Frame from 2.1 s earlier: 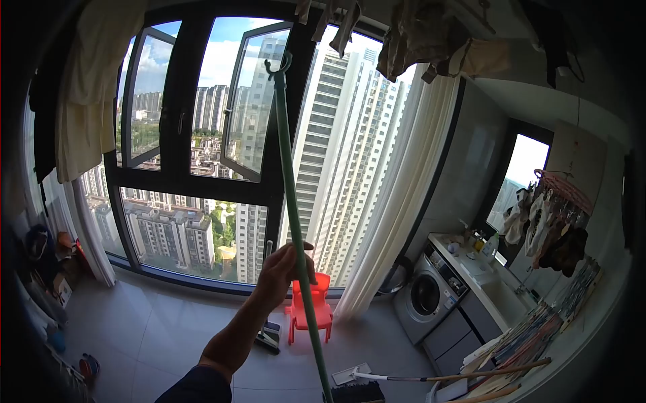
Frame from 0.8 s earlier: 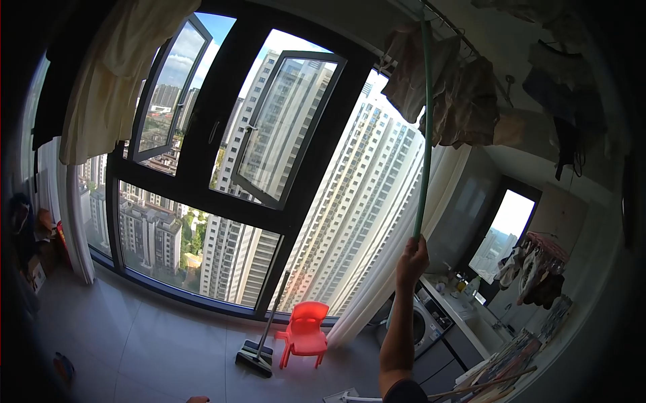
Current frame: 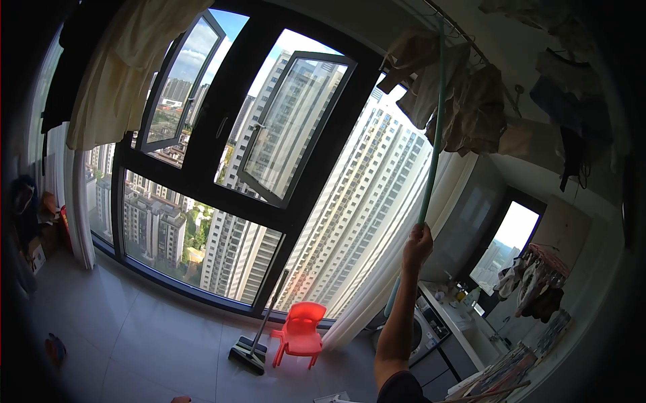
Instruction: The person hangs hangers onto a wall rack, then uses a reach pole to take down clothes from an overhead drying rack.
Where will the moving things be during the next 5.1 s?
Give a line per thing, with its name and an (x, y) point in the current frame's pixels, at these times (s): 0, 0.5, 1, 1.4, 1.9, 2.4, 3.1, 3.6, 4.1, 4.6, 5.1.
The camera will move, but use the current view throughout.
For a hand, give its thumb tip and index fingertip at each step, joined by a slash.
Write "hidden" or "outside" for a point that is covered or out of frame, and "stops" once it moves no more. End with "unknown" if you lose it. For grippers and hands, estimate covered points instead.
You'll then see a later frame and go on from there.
green reach pole: (434, 166) (434, 160) (432, 160) (432, 152) (415, 168) (337, 212) (286, 238) (266, 250) (467, 230) (469, 208) (471, 205)
beige bra on wire hanger: (409, 55) (413, 60) (407, 51) (408, 46) (411, 56) (305, 163) (260, 207) (253, 192) (209, 232) (221, 340) (192, 332)
left hand: (194, 402)/outside outside outside (205, 402)/(200, 402) (182, 354)/(184, 354) (192, 120)/(209, 124) (259, 66)/(261, 89) (233, 110)/(228, 117) (206, 179)/(202, 194) (187, 305)/(189, 317) (174, 312)/(176, 323)
right hand: (419, 225)/(418, 225) (420, 216)/(418, 216) (418, 216)/(417, 215) (419, 205)/(420, 205) (373, 261)/(376, 264) (334, 349)/(333, 356) (333, 400)/outside outside (415, 335)/(414, 336) (459, 243)/(456, 248) (459, 242)/(456, 247)

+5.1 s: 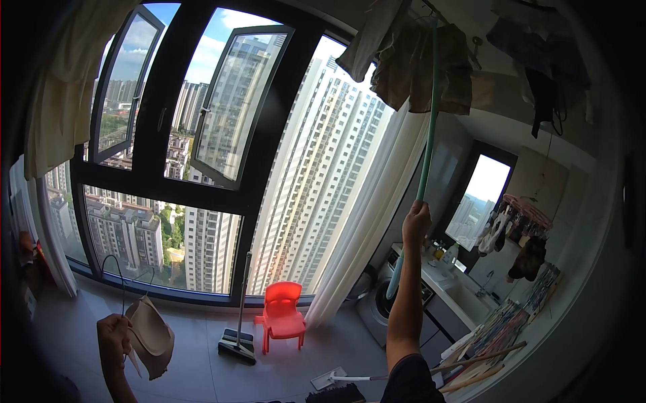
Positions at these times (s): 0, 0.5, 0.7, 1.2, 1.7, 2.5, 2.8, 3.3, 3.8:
green reach pole: (428, 156) (426, 152) (427, 156) (430, 153) (428, 151) (433, 165) (414, 230) (376, 304) (344, 291)
beige bra on wire hanger: (149, 335) (164, 341) (166, 342) (158, 335) (171, 348) (184, 337) (191, 314) (245, 222) (271, 182)
khaki shorts on wire hanger: (422, 71) (418, 69) (417, 68) (414, 67) (420, 64) (425, 85) (404, 173) (345, 267) (307, 279)
left hand: (123, 318)/(128, 328) (130, 318)/(135, 329) (131, 318)/(136, 329) (134, 315)/(139, 326) (140, 322)/(145, 332) (158, 314)/(161, 323) (165, 279)/(167, 287) (223, 171)/(224, 181) (274, 143)/(273, 152)
right hand: (418, 199)/(417, 205) (417, 193)/(412, 198) (417, 197)/(411, 200) (420, 198)/(416, 199) (417, 192)/(413, 193) (400, 245)/(401, 251) (361, 329)/(359, 338) outside outside

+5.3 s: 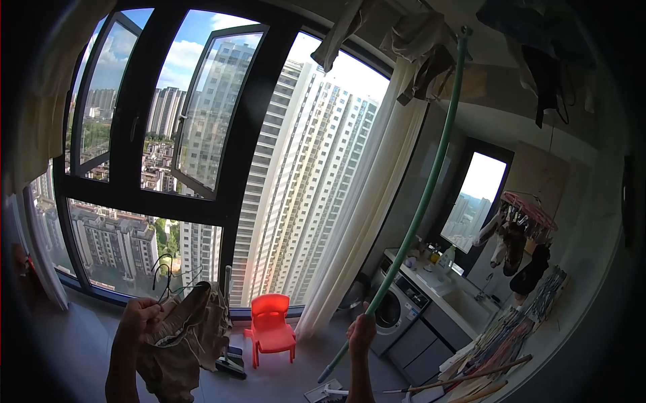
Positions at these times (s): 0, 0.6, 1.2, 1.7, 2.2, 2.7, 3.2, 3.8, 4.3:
green reach pole: (425, 201) (430, 160) (427, 153) (421, 149) (428, 149) (414, 217) (382, 279) (313, 296) (348, 301)
khaki shorts on wire hanger: (180, 348) (217, 366) (208, 360) (199, 355) (197, 350) (201, 322) (211, 256) (217, 256) (259, 298)
grey-green top on wire hanger: (419, 35) (419, 35) (422, 41) (418, 42) (424, 36) (416, 142) (329, 217) (289, 220) (254, 235)
left hand: (158, 307)/(161, 311) (192, 352)/(195, 355) (188, 352)/(191, 355) (179, 351)/(182, 354) (180, 344)/(182, 347) (186, 293)/(187, 296) (216, 174)/(216, 183) (273, 187)/(266, 193) (235, 197)/(233, 199)
right hand: (363, 312)/(362, 304) (426, 178)/(423, 181) (423, 171)/(419, 174) (417, 165)/(414, 169) (420, 173)/(418, 175) (368, 318)/(365, 329) outside outside outside

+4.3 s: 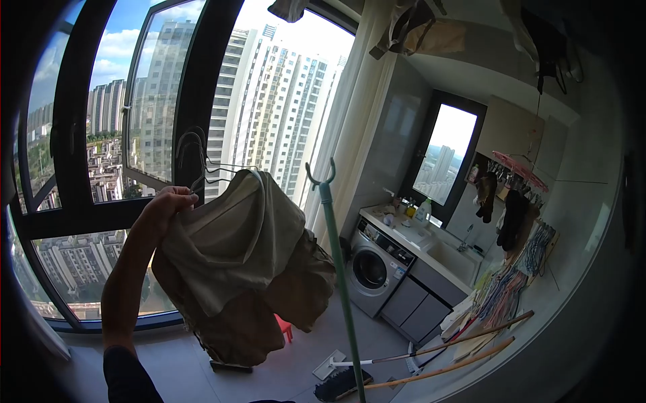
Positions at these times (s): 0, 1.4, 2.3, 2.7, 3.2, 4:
green reach pole: (340, 277) (442, 123) (439, 119) (439, 119) (441, 111) (443, 162)
grey-green top on wire hanger: (230, 242) (197, 359) (210, 360) (205, 352) (206, 349) (216, 341)
taupe bra on wire hanger: (407, 28) (407, 28) (401, 22) (406, 29) (409, 24) (425, 50)
left hand: (196, 198)/(194, 201) (171, 356)/(171, 357) (185, 359)/(186, 359) (185, 352)/(185, 352) (185, 350)/(186, 349) (190, 330)/(190, 328)
right hand: outside (442, 122)/(436, 128) (438, 120)/(431, 122) (439, 121)/(432, 123) (441, 109)/(434, 115) (422, 211)/(424, 221)

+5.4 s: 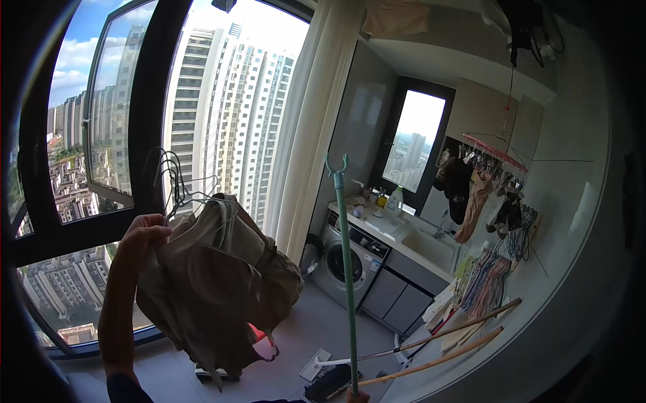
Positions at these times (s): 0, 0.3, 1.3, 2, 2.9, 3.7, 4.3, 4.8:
green reach pole: (349, 277) (403, 196) (411, 110) (410, 98) (420, 165) (388, 298) (474, 305) (575, 295)
khaki shorts on wire hanger: (278, 287) hidden hidden hidden hidden (177, 371) outside hidden
grey-green top on wire hanger: (237, 232) (227, 303) (192, 361) (206, 368) (191, 345) (174, 322) hidden hidden
taupe bra on wire hanger: (202, 302) (224, 339) hidden (233, 371) (215, 369) (217, 330) hidden hidden
peach top on wire hanger: (396, 17) (396, 17) (396, 17) (394, 24) (394, 54) (314, 340) outside hidden
left hand: (169, 231)/(168, 232) (192, 317)/(189, 317) (193, 379)/(188, 373) (206, 389)/(199, 381) (176, 355)/(177, 353) (184, 216)/(207, 261) unknown
right hand: (349, 384)/(351, 390) (389, 257)/(384, 256) (407, 110)/(405, 111) (407, 99)/(408, 99) (395, 239)/(397, 235) outside unknown

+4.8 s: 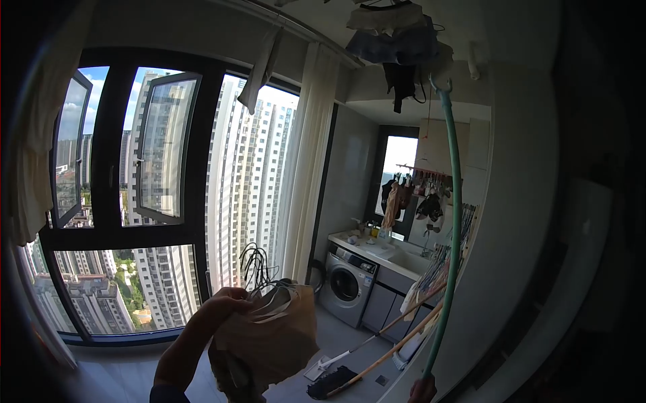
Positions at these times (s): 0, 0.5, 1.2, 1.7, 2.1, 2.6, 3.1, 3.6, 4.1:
green reach pole: (455, 232) (403, 145) (381, 121) (363, 104) (291, 130) (341, 173) (337, 276) (280, 348) hidden
khaki shorts on wire hanger: (234, 378) hidden hidden hidden hidden hidden (136, 376) hidden hidden
peach top on wire hanger: (271, 332) (191, 383) (161, 391) (162, 395) (159, 400) (154, 388) (132, 326) (247, 309) hidden
beige wide-band bra top on hanger: (384, 2) (384, 2) (384, 2) outside outside (268, 48) (233, 300) (164, 361) hidden
left hand: (252, 305)/(252, 304) (206, 371)/(207, 370) (186, 389)/(184, 387) (186, 395)/(185, 392) (183, 399)/(184, 396) (149, 365)/(151, 363) (122, 250)/(138, 262) (147, 295)/(160, 291) unknown
right hand: (420, 381)/(417, 384) (400, 224)/(401, 215) (382, 152)/(383, 156) (359, 116)/(364, 121) (287, 137)/(284, 153) (322, 300)/(327, 308) outside outside unknown

